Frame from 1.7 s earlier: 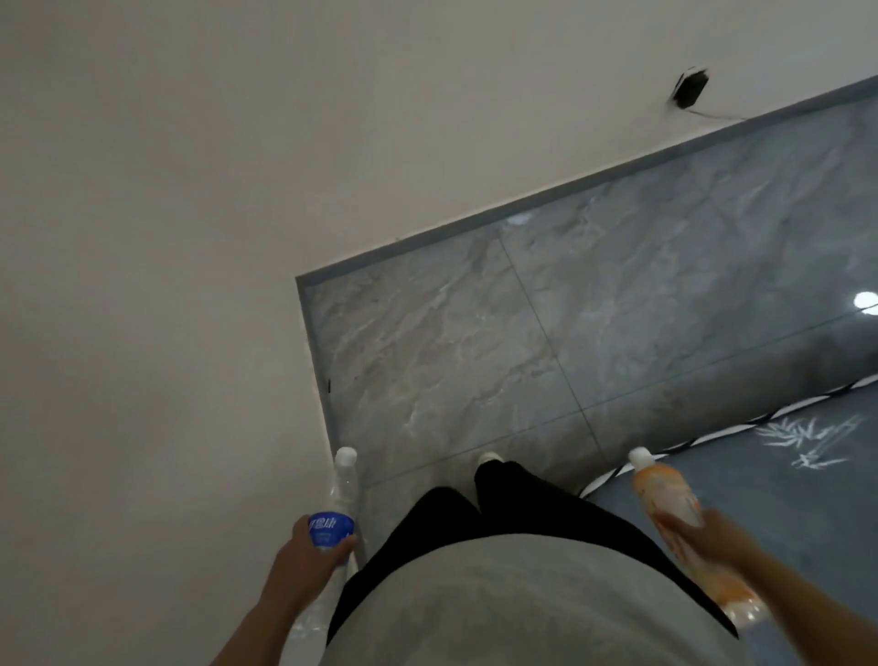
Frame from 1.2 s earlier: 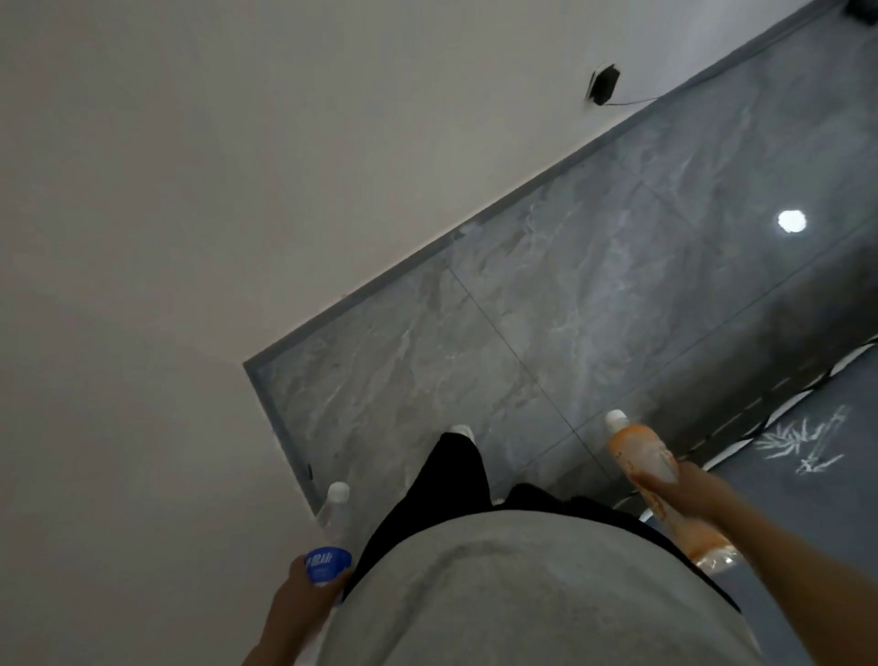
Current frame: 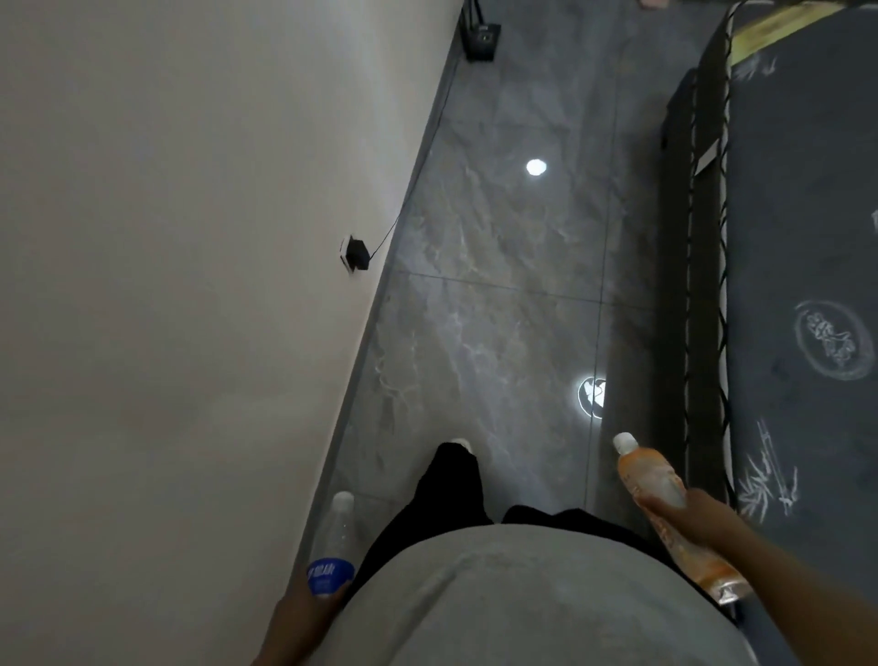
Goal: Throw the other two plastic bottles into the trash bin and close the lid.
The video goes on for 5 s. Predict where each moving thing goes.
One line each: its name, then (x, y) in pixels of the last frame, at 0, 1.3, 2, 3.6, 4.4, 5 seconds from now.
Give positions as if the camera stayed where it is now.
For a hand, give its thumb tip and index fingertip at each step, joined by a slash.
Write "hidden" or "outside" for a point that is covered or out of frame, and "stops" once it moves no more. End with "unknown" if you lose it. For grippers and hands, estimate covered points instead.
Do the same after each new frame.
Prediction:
clear bottle with blue label: (329, 578) (419, 174) (472, 70) outside outside outside
bottle with orange label: (679, 520) (672, 218) (703, 90) outside outside outside
left hand: (359, 576)/(336, 561) (440, 175)/(413, 181) (492, 69)/(463, 79) outside outside outside
right hand: (637, 495)/(677, 500) (647, 193)/(676, 222) (686, 70)/(703, 101) outside outside outside

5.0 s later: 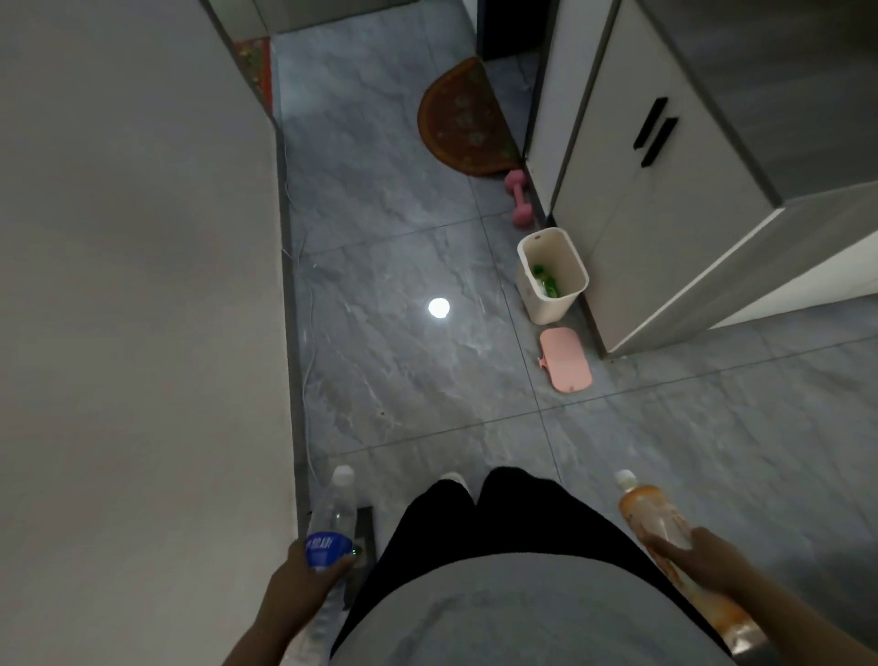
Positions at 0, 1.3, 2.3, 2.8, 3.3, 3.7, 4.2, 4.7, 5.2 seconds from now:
clear bottle with blue label: (328, 552) (329, 243) (493, 203) (541, 251) (549, 287) (555, 274) stops
bottle with orange label: (686, 563) (547, 374) (532, 263) (524, 283) (543, 294) (546, 287) (537, 286) (543, 276) (543, 276)
left hand: (357, 556)/(317, 545) (346, 224)/(330, 221) (503, 180)/(514, 173) (539, 235)/(562, 227) (546, 271)/(569, 270) (553, 257)/(553, 264) (546, 247)/(554, 253) (542, 250)/(549, 253) (542, 235)/(554, 230)
right hand: (644, 534)/(682, 550) (525, 330)/(550, 362) (532, 222)/(550, 252) (526, 246)/(546, 270) (537, 270)/(564, 277) (540, 266)/(562, 273) (536, 273)/(555, 265) (560, 277)/(564, 280) (546, 329)/(551, 332)

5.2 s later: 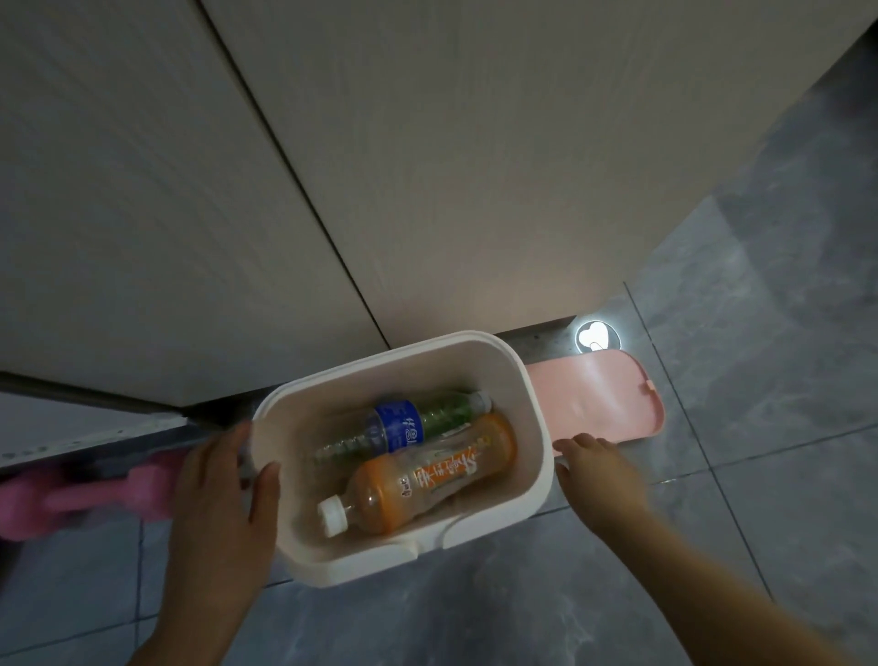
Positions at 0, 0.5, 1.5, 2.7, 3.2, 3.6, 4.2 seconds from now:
pink trash bin lid: (591, 400) (597, 404) (729, 367) (399, 453) (398, 451) stops
left hand: (268, 473)/(254, 428) (256, 459)/(260, 422) (255, 474)/(272, 476) (261, 492)/(282, 479) (259, 487)/(273, 470) (261, 494)/(272, 472) (274, 504)/(258, 462)
right hand: (555, 458)/(549, 438) (536, 457)/(538, 447) (824, 433)/(812, 416) (507, 496)/(494, 484) (500, 487)/(533, 434) (502, 480)/(548, 421) (496, 481)/(549, 419)

